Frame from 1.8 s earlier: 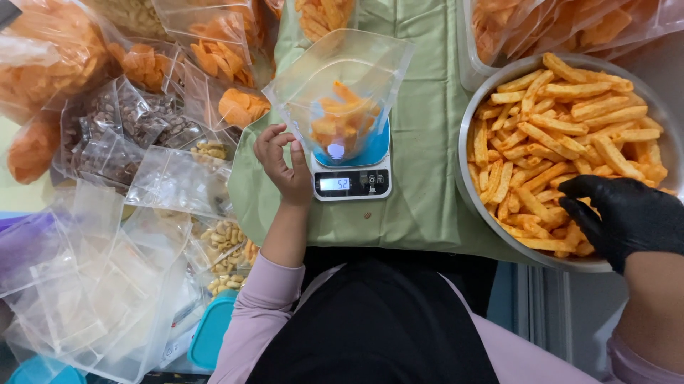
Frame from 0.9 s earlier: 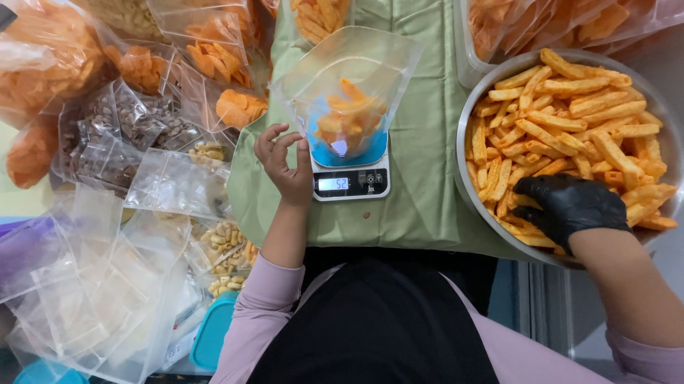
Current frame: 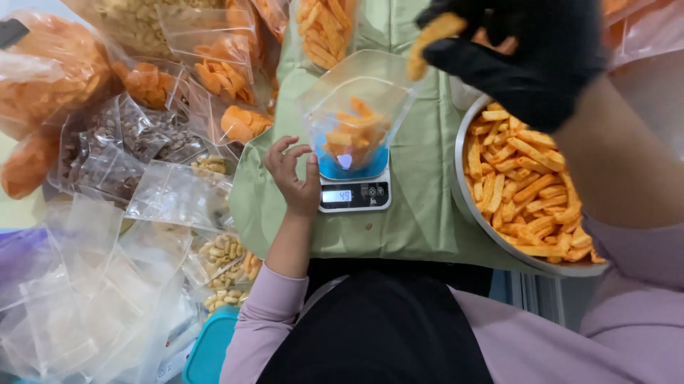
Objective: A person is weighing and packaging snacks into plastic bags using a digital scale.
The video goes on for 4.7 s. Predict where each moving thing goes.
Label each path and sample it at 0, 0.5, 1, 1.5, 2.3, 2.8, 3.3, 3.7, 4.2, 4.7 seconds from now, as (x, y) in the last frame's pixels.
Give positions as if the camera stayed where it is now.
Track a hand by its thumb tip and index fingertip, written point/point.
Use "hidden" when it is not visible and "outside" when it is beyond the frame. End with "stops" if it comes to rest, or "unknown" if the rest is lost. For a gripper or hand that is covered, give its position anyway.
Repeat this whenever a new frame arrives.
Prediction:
right hand: (433, 52)/(440, 20) (395, 74)/(393, 49) unknown

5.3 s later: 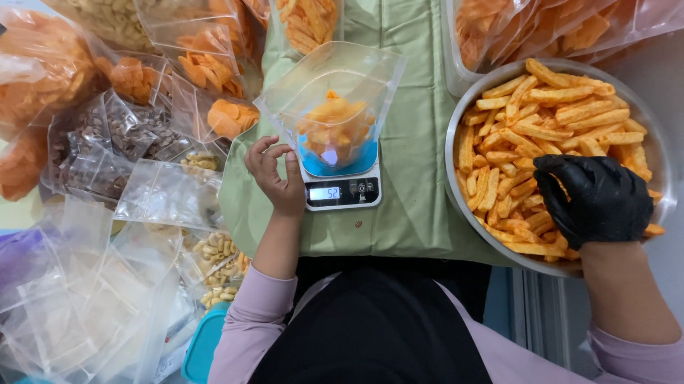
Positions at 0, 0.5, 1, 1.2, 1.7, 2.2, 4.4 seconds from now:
orange snack stick: (562, 188) (566, 188) (569, 189) (569, 190) (570, 191) (581, 114) hidden
right hand: (543, 164)/(543, 158) (544, 163)/(549, 157) (549, 161)/(554, 158) (550, 161)/(554, 159) (550, 162)/(555, 158) (598, 130)/(606, 124) (348, 17)/(326, 30)

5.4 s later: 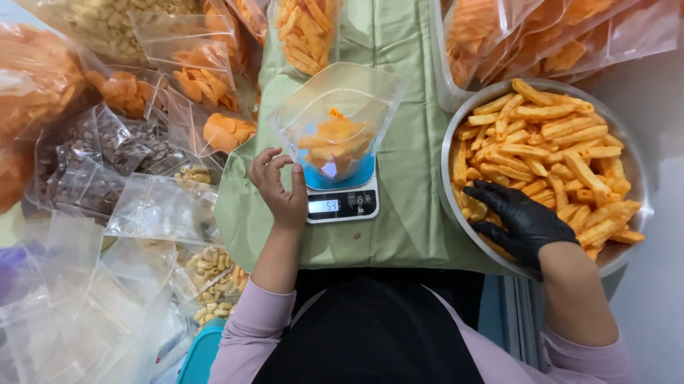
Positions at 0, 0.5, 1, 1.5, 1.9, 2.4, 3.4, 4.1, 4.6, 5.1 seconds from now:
right hand: (480, 223)/(468, 188) (482, 226)/(473, 188) (491, 225)/(480, 187) (506, 217)/(498, 184) (500, 222)/(499, 176) (507, 214)/(514, 180) (550, 223)/(550, 200) (549, 219)/(554, 202) (549, 219)/(555, 198) (548, 223)/(557, 198)

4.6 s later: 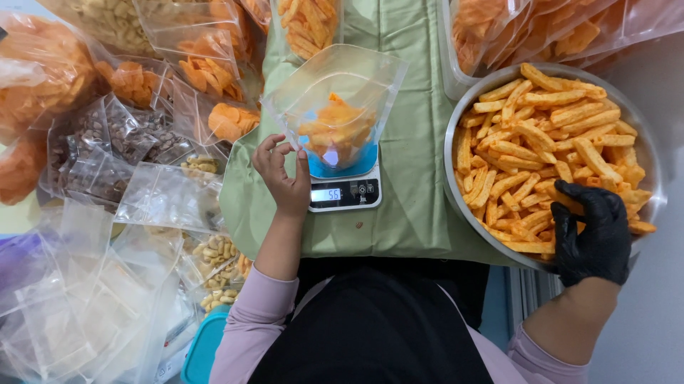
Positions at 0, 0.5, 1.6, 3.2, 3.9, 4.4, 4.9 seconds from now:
clear zip pouch of orange snack sticks: (336, 111) (336, 111) (323, 86) (323, 87) (331, 93) stops
orange snack stick: (564, 198) (558, 195) (561, 192) (558, 196) (582, 190) (568, 168) (551, 142)
left hand: (298, 150)/(298, 151) (301, 151)/(300, 152) (298, 142)/(296, 146) (299, 147)/(299, 142) (293, 150)/(291, 136) (280, 164)/(272, 150) (277, 186)/(272, 175)
right hand: (561, 207)/(567, 184) (559, 210)/(569, 184) (562, 204)/(577, 188) (562, 204)/(572, 188) (590, 195)/(604, 184) unknown

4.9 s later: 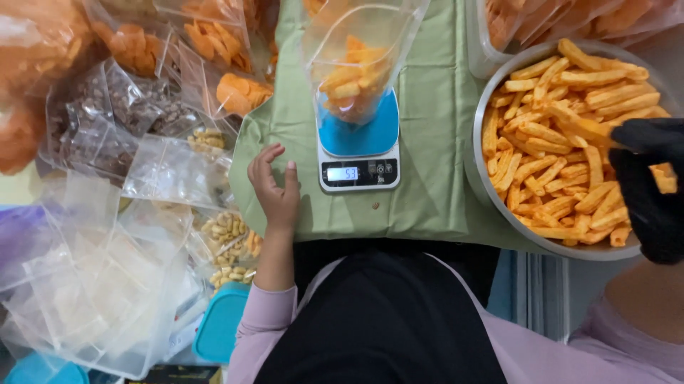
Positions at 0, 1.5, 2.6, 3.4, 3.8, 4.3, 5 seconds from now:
clear zip pouch of orange snack sticks: (356, 62) (322, 233) (374, 243) (365, 243) (369, 242) stops
left hand: (289, 163)/(283, 152) (282, 228)/(297, 225) (365, 247)/(358, 242) (344, 243)/(340, 247) (352, 251)/(344, 247) (356, 246)/(352, 247) (368, 250)/(364, 249)
right hand: (617, 145)/(617, 132) (368, 192)/(377, 190) (406, 219)/(409, 212) (400, 214)/(402, 211) (396, 224)/(396, 212) (391, 219)/(393, 216) (398, 224)/(398, 213)

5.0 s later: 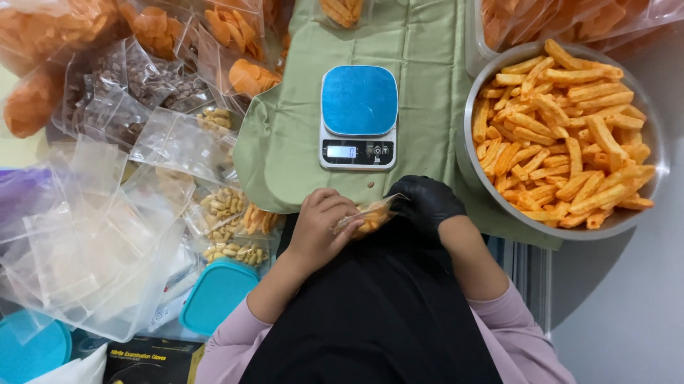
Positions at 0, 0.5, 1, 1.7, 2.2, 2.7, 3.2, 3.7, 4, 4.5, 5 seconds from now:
clear zip pouch of orange snack sticks: (369, 218) (366, 217) (364, 218) (363, 219) (362, 216) (363, 216) (361, 218) (354, 226) stops
left hand: (362, 219)/(358, 218) (356, 217)/(352, 213) (355, 215)/(346, 219) (344, 217)/(340, 220) (347, 219)/(342, 221) (351, 212)/(348, 213) (350, 216)/(342, 219) stops
right hand: (392, 205)/(393, 195) (391, 204)/(389, 196) (393, 199)/(391, 195) (395, 204)/(396, 195) (389, 204)/(389, 193) (385, 204)/(382, 196) (373, 203)/(379, 195) (356, 215)/(360, 205) (353, 214)/(358, 209) (356, 215)/(358, 208) (360, 213)/(361, 204)

